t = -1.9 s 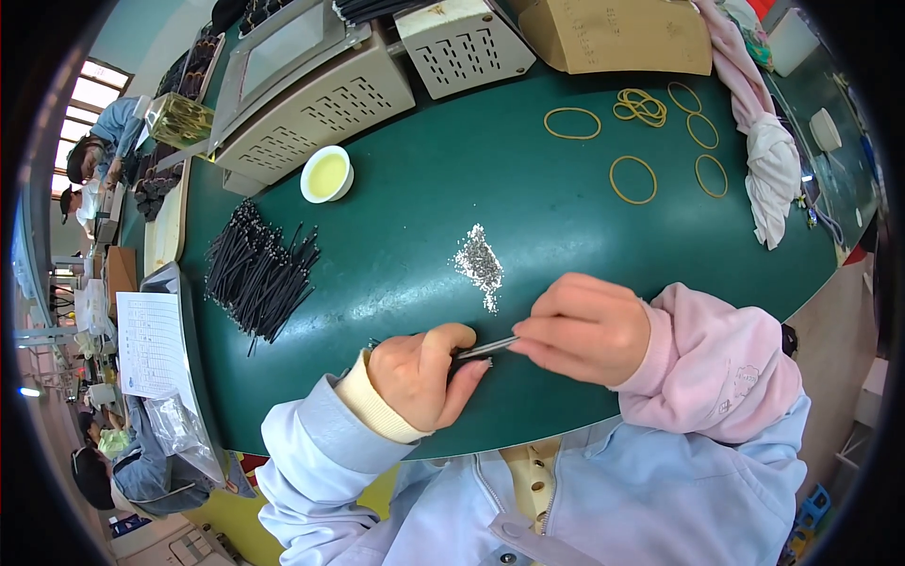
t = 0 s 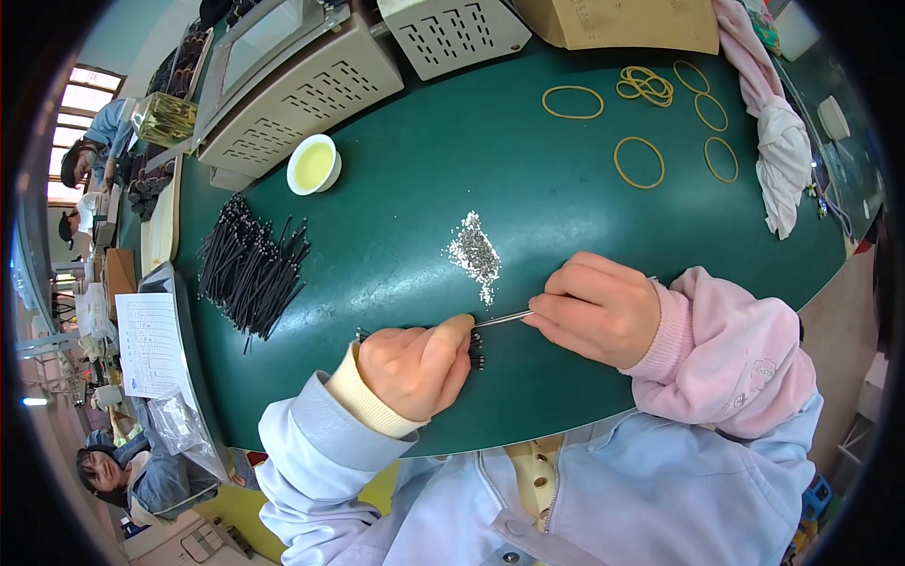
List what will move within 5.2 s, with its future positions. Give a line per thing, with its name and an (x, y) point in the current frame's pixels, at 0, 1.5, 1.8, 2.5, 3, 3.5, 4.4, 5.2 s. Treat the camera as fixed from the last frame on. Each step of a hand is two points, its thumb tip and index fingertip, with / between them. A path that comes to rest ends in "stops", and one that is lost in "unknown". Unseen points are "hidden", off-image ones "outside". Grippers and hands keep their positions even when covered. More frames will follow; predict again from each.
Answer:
metal tweezers: (526, 314) (526, 340) (520, 325) (507, 295) (502, 301) (501, 296) (490, 345) (519, 359)
bundle of short black wires: (470, 348) (431, 336) (449, 276) (431, 292) (435, 298) (441, 299) (424, 294) (413, 288)
left hand: (456, 344)/(461, 324) (439, 361)/(385, 287) (441, 314)/(435, 276) (417, 316)/(429, 291) (412, 326)/(434, 300) (415, 320)/(434, 291) (403, 311)/(423, 297) (396, 307)/(418, 294)
right hand: (536, 321)/(546, 314) (424, 354)/(409, 344) (437, 291)/(417, 279) (416, 304)/(374, 271) (417, 313)/(370, 276) (417, 305)/(391, 280) (411, 357)/(383, 254) (421, 357)/(399, 268)

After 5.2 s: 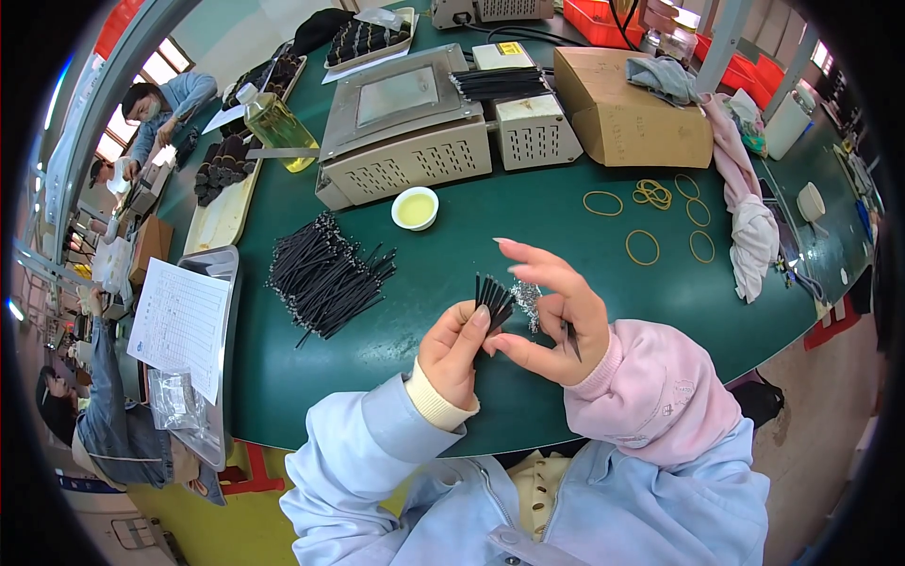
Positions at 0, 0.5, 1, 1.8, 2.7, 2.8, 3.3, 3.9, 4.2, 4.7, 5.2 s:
metal tweezers: (570, 342) (570, 349) (582, 340) (595, 330) (593, 329) (592, 328) (593, 292) (512, 95) (496, 100) (535, 201) (577, 367)
bundle of short black wires: (491, 306) (484, 299) (405, 205) (366, 104) (386, 142) (389, 153) hidden hidden hidden hidden hidden
bundle of short black wires: hidden hidden hidden hidden hidden hidden hidden (492, 89) (487, 90) (498, 87) (534, 370)
left hand: (478, 316)/(491, 312) (473, 310)/(491, 311) (388, 196)/(388, 195) (350, 91)/(351, 97) (371, 136)/(368, 132) (371, 143)/(368, 140) (319, 283)/(315, 259) (409, 323)/(410, 287) (413, 325)/(413, 292) (443, 324)/(440, 284) (541, 387)/(540, 327)
right hand: (499, 346)/(509, 275) (507, 339)/(510, 286) (589, 294)/(600, 237) (566, 326)/(564, 284) (567, 325)/(560, 281) (567, 324)/(560, 281) (569, 283)/(561, 261) (502, 106)/(500, 92) (507, 105)/(499, 92) (538, 105)/(515, 93) (535, 376)/(529, 366)

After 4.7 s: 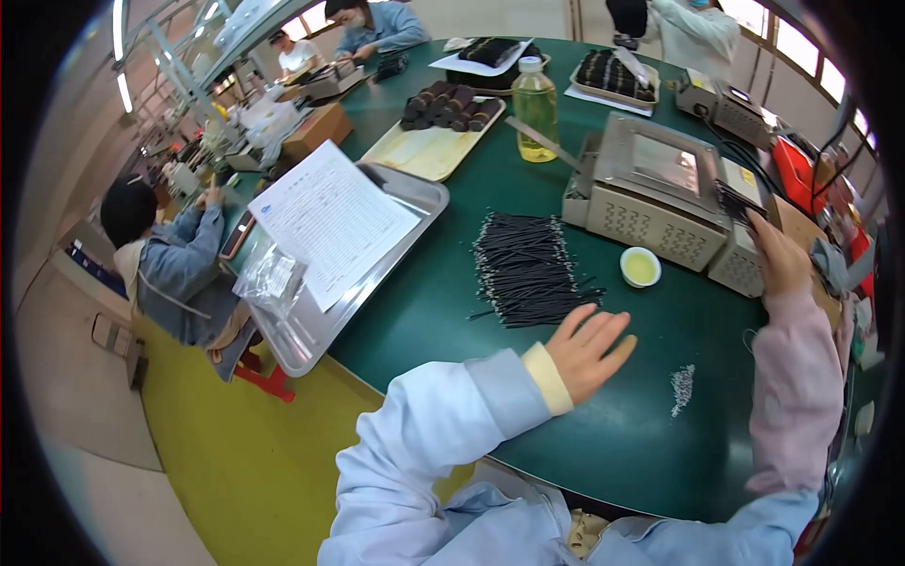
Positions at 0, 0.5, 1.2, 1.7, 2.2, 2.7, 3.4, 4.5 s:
metal tweezers: (724, 316) (692, 456) (708, 475) (715, 415) (711, 428) (706, 442) (747, 431) (745, 425)
bundle of short black wires: (741, 211) (657, 443) (670, 459) (682, 391) (657, 433) (668, 422) (577, 409) (624, 435)
left hand: (609, 370)/(635, 339) (650, 459)/(680, 413) (658, 472)/(687, 443) (666, 410)/(668, 404) (652, 447)/(656, 434) (661, 439)/(670, 430) (617, 467)/(632, 458) (653, 444)/(621, 472)
right hand: (758, 243)/(751, 225) (656, 448)/(658, 439) (665, 459)/(662, 451) (691, 397)/(694, 364) (668, 439)/(668, 413) (672, 434)/(676, 395) (776, 404)/(739, 438) (769, 396)/(740, 426)

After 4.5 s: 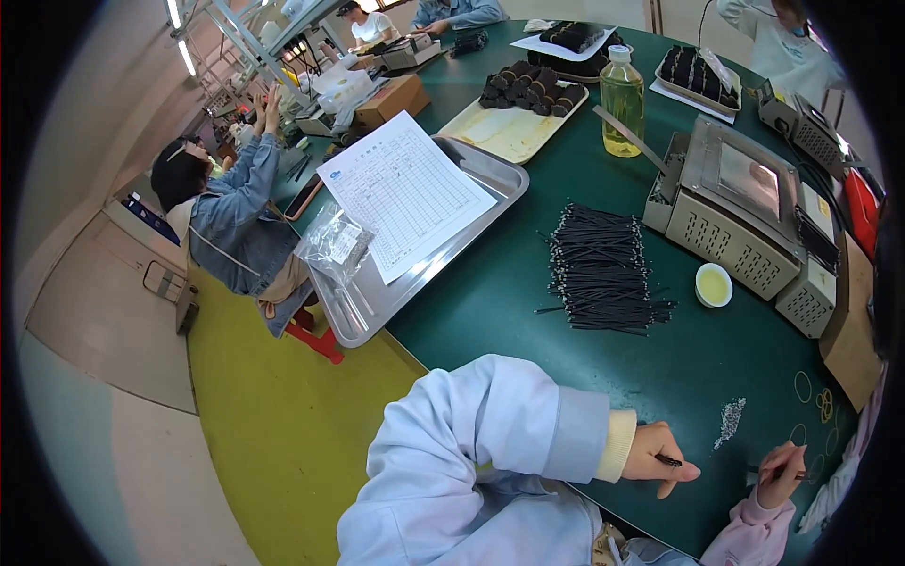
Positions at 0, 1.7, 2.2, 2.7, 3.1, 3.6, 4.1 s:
metal tweezers: (775, 473) (774, 473) (774, 472) (773, 472) (765, 475) (704, 515) (714, 500)
bundle of short black wires: (665, 458) (666, 460) (666, 459) (666, 460) (670, 461) (666, 489) (689, 481)
left hand: (689, 474)/(652, 495) (694, 475)/(654, 498) (694, 474)/(654, 498) (694, 474)/(655, 498) (692, 477)/(659, 496) (667, 512)/(655, 516) (670, 514)/(674, 511)

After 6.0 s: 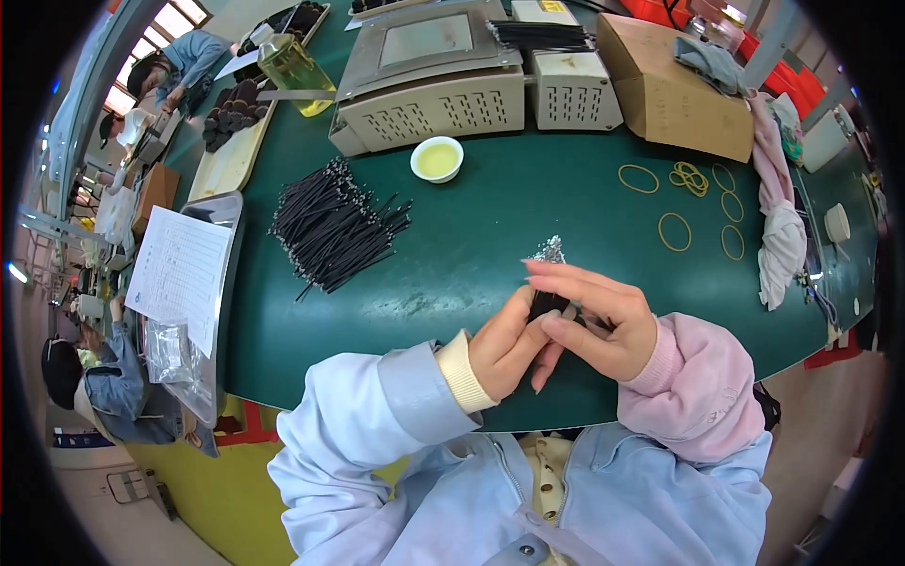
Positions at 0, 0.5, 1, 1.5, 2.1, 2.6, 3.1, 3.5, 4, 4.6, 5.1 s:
metal tweezers: (594, 323) (593, 304) (601, 297) (594, 316) (575, 322) (576, 318) (577, 325) (572, 318) (582, 311) (657, 278) (659, 274)
bundle of short black wires: (547, 306) (517, 347) (510, 351) (511, 353) (510, 353) (508, 351) (508, 353) (506, 352) (505, 347) (548, 331) (549, 329)
left hand: (547, 316)/(561, 303) (511, 343)/(528, 328) (512, 342)/(524, 318) (519, 338)/(527, 316) (520, 333)/(530, 314) (517, 330)/(527, 314) (519, 333)/(527, 317) (513, 330)/(524, 313) (516, 329)/(527, 311) (539, 326)/(542, 310) (536, 327)/(542, 309)
right hand: (554, 319)/(530, 277) (609, 313)/(599, 292) (607, 307)/(611, 292) (602, 324)/(607, 308) (584, 330)/(589, 317) (584, 329)/(592, 315) (587, 330)/(592, 318) (578, 327)/(585, 315) (587, 320)/(596, 307) (660, 281)/(657, 269) (657, 282)/(655, 271)

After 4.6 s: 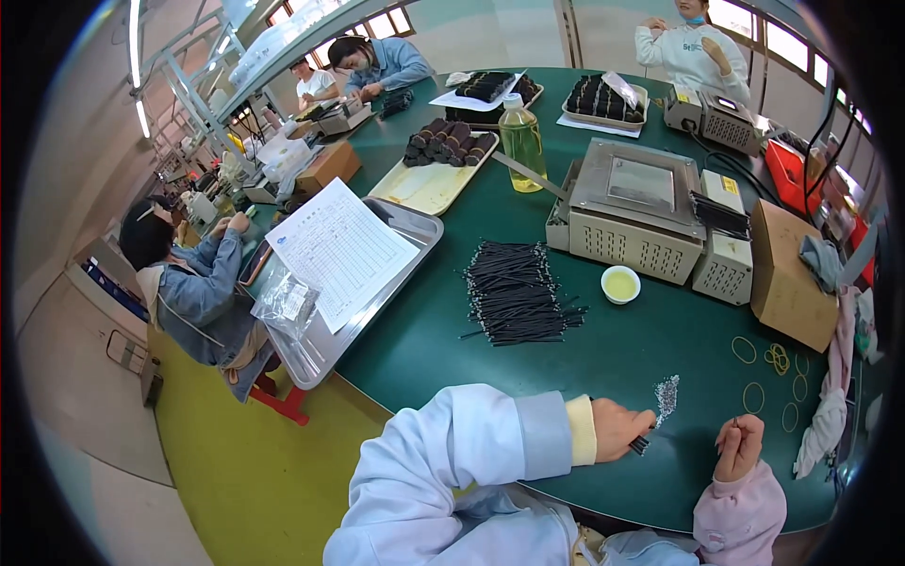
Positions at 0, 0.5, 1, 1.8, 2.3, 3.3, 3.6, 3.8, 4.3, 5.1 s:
metal tweezers: (730, 429) (732, 426) (732, 427) (734, 425) (733, 425) (721, 433) (723, 438) (720, 438) (718, 436) (711, 433)
right hand: (731, 431)/(733, 422) (729, 431)/(730, 423) (727, 432)/(728, 425) (732, 431)/(732, 422) (731, 432)/(732, 423) (715, 434)/(719, 427) (711, 437)/(716, 430) (707, 437)/(713, 430) (704, 436)/(710, 429) (694, 437)/(704, 427)

